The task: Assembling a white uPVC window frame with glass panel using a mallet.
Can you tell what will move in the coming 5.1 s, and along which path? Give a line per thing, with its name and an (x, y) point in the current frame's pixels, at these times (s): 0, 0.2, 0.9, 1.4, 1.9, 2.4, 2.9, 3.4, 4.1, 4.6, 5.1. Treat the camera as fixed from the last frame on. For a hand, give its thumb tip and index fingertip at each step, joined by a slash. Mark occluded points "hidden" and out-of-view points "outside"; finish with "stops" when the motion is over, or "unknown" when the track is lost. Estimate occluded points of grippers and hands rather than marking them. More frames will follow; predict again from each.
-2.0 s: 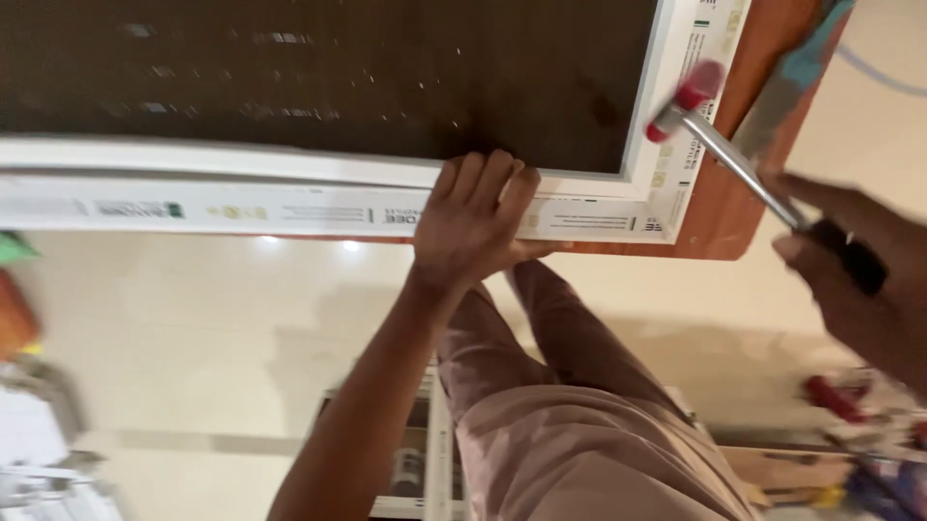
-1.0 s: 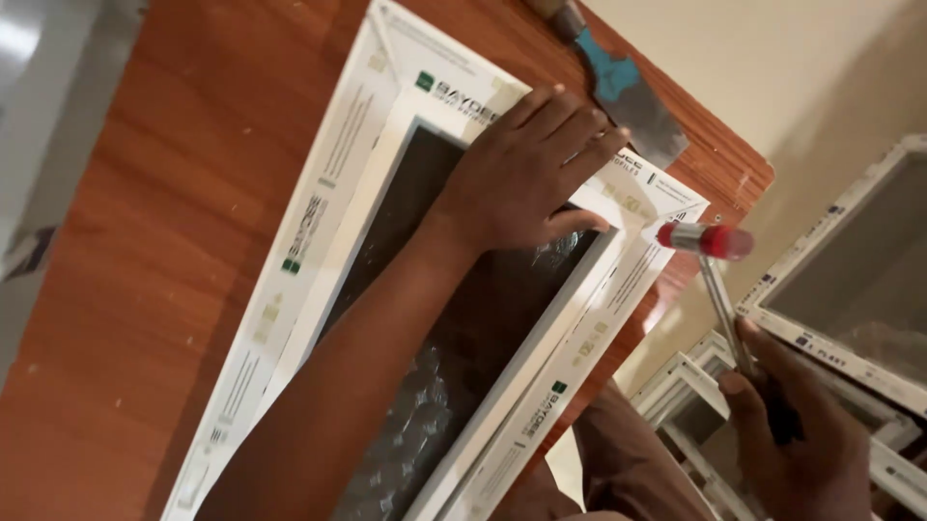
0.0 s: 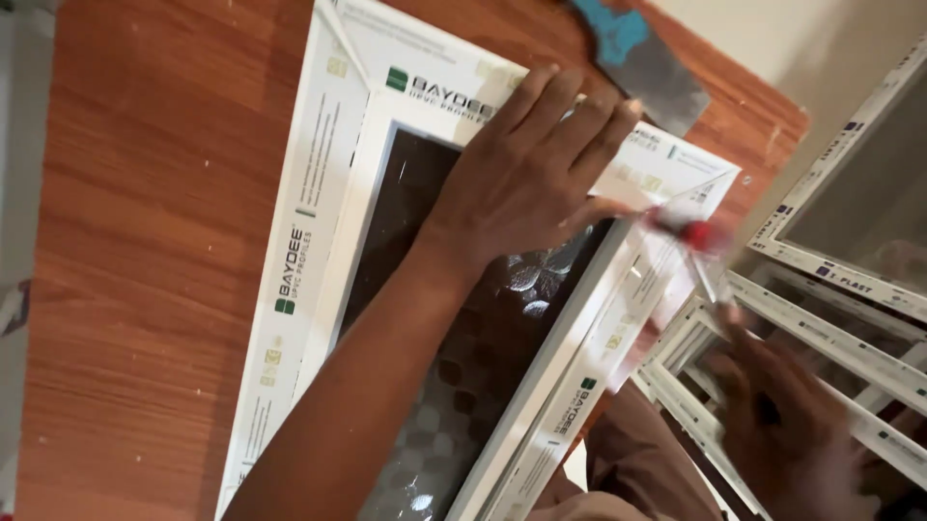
red-tipped mallet with black grip: (710, 289) (759, 301) (773, 287) (820, 316) (721, 186) (677, 91) (675, 122) (495, 309) (462, 300) (462, 300) (442, 313)
long white uPVC glazing bead: (536, 391) (536, 391) (536, 391) (536, 391) (475, 483) (479, 443) (464, 443) (467, 431) (465, 421) (450, 418) (440, 465)
left hand: (633, 214)/(627, 100) (625, 213)/(621, 98) (621, 216)/(613, 105) (603, 308)/(564, 250) (644, 365)/(568, 351) (633, 361)/(579, 345) (640, 364)/(574, 349) outside (483, 516)/outside (461, 511)/outside (631, 448)/(583, 445)
right hand: (720, 369)/(727, 333) (734, 366)/(746, 331) (759, 373)/(771, 336) (865, 423)/(888, 345) (892, 195)/(809, 143) (855, 71)/(749, 59) (913, 137)/(818, 83) (596, 350)/(604, 310) (553, 455)/(559, 438) (516, 433)/(550, 409) (497, 386)/(447, 350)

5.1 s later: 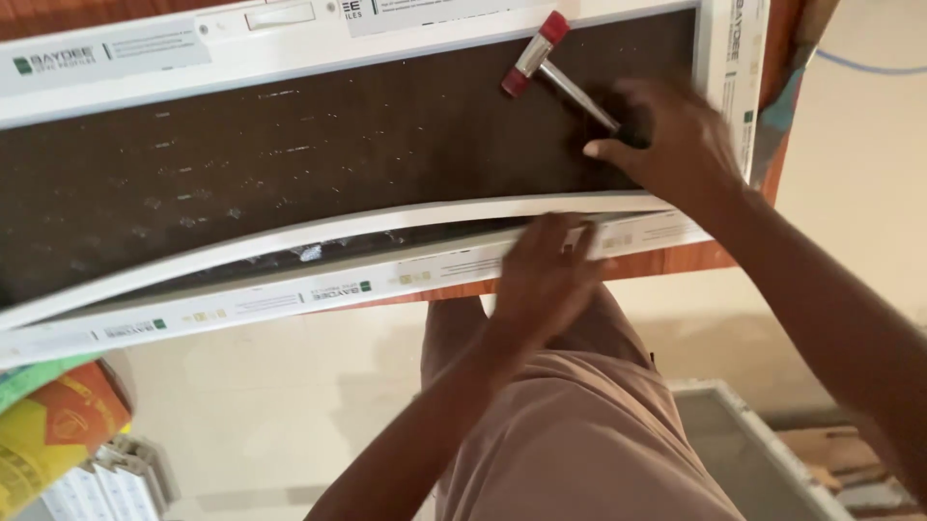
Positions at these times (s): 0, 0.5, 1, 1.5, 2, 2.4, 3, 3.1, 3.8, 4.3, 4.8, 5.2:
red-tipped mallet with black grip: (579, 98) (764, 160) (750, 155) (735, 168) (758, 150) (764, 131) (740, 168) (735, 86) (634, 154) (534, 130) (461, 215) (385, 178)
long white uPVC glazing bead: (326, 229) (330, 228) (334, 237) (337, 253) (341, 253) (351, 239) (381, 259) (389, 245) (390, 230) (365, 237) (338, 244) (335, 230)
left hand: (601, 258)/(588, 226) (643, 231)/(646, 199) (632, 238)/(632, 221) (640, 239)/(644, 218) (633, 237)/(640, 215) (424, 233)/(352, 318) (423, 240)/(368, 306) (423, 237)/(368, 303) (431, 239)/(362, 287) (345, 303)/(312, 328) (227, 283)/(186, 350) (207, 293)/(173, 351)
right hand: (601, 141)/(631, 81) (803, 194)/(787, 151) (798, 189)/(764, 155) (810, 180)/(762, 164) (821, 193)/(776, 152) (821, 175)/(781, 128) (784, 190)/(741, 159) (780, 159)/(732, 125) (681, 192)/(664, 179) (547, 211)/(514, 165) (459, 247)/(429, 207) (391, 244)/(360, 204)

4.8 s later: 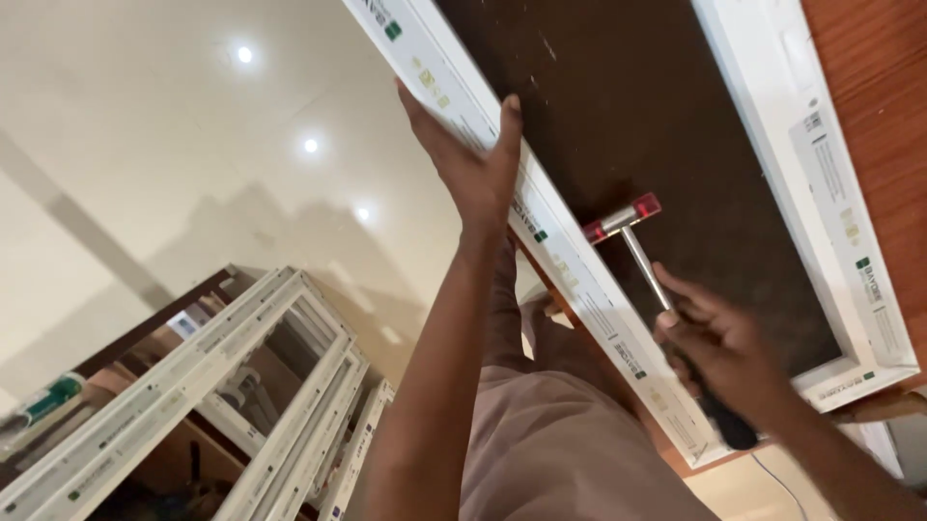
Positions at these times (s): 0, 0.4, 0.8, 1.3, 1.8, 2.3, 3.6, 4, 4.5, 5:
red-tipped mallet with black grip: (649, 275) (660, 197) (582, 134) outside outside outside outside outside outside outside
long white uPVC glazing bead: (510, 152) (526, 143) (511, 114) (532, 147) stops
left hand: (517, 101)/(396, 79) (511, 92)/(394, 68) (445, 101)/(403, 67) (452, 96)/(409, 73) (461, 102)/(417, 77) (418, 64)/(385, 47) outside outside outside outside
right hand: (678, 313)/(677, 260) (660, 259)/(660, 202) (600, 179)/(610, 118) (554, 46)/outside (505, 15)/outside outside outside outside outside outside

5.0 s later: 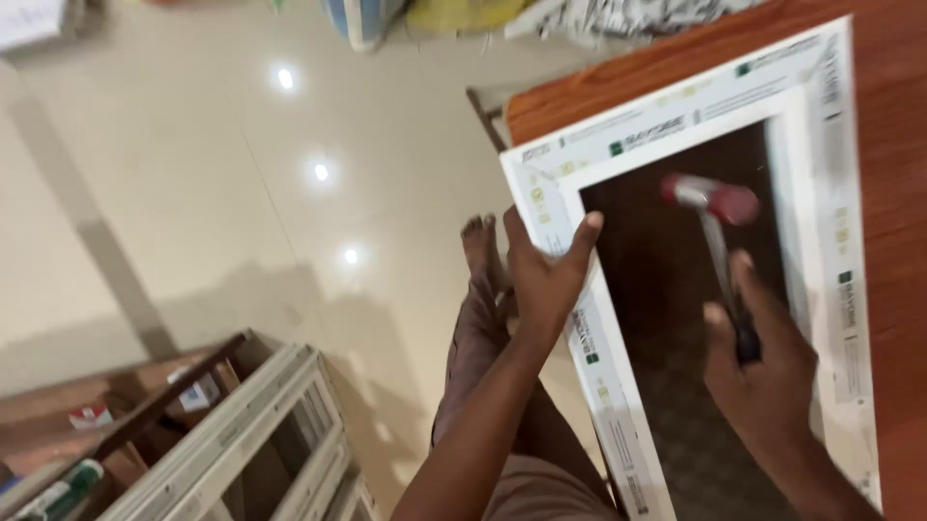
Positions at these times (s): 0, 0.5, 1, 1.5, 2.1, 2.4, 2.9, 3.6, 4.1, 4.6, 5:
red-tipped mallet with black grip: (721, 260) (716, 511) outside outside outside outside outside outside outside outside outside
left hand: (597, 222)/(544, 206) (575, 174)/(541, 164) (702, 213)/(686, 192) outside outside outside outside outside stops
right hand: (710, 316)/(730, 272) outside outside outside outside outside outside outside outside outside outside

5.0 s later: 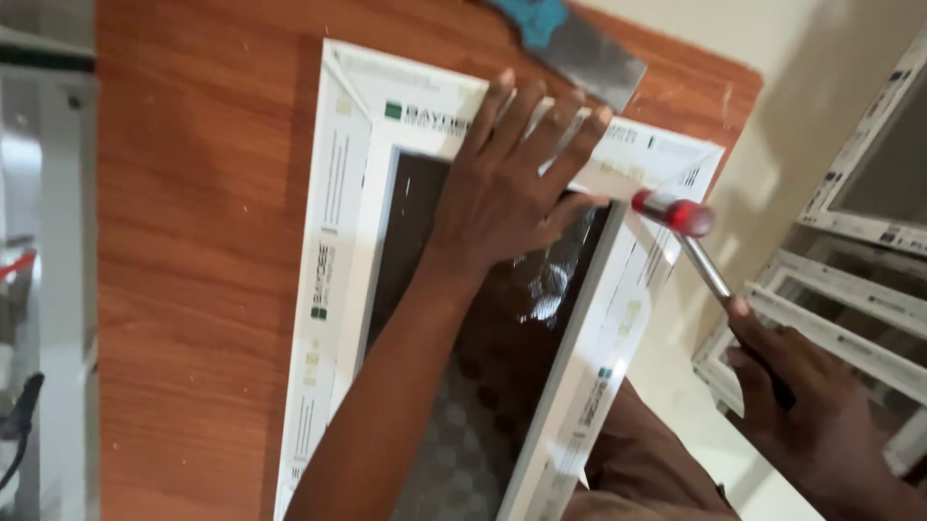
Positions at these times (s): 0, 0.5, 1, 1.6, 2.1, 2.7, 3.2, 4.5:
red-tipped mallet with black grip: (705, 271) (717, 279) (857, 345) (735, 283) (789, 310) (793, 244) (741, 231) (549, 170)
left hand: (608, 206)/(601, 120) (599, 208)/(599, 124) (613, 214)/(609, 129) (608, 214)/(613, 130) (640, 281)/(598, 219) (665, 278)/(616, 236) (442, 234)/(376, 154) (419, 223)/(357, 167)
right hand: (752, 373)/(754, 319) (750, 373)/(754, 322) (741, 382)/(742, 329) (752, 369)/(766, 321) (774, 405)/(807, 362) (781, 361)/(816, 322) (745, 351)/(772, 299) (613, 261)/(601, 196)

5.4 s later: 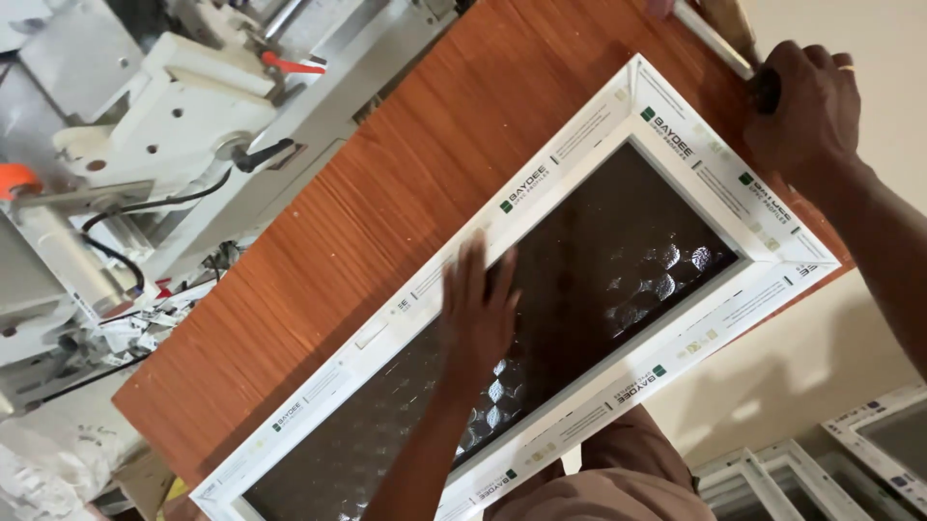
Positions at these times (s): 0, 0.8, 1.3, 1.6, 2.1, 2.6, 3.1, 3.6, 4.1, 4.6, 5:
red-tipped mallet with black grip: (713, 41) (416, 223) (391, 390) (378, 478) outside outside outside (309, 518) outside outside outside
left hand: (521, 294)/(511, 251) (406, 479)/(342, 464) (295, 512)/(234, 517) outside outside outside outside outside (260, 518)/(214, 519) outside outside
right hand: (765, 95)/(773, 92) (458, 194)/(431, 185) unknown

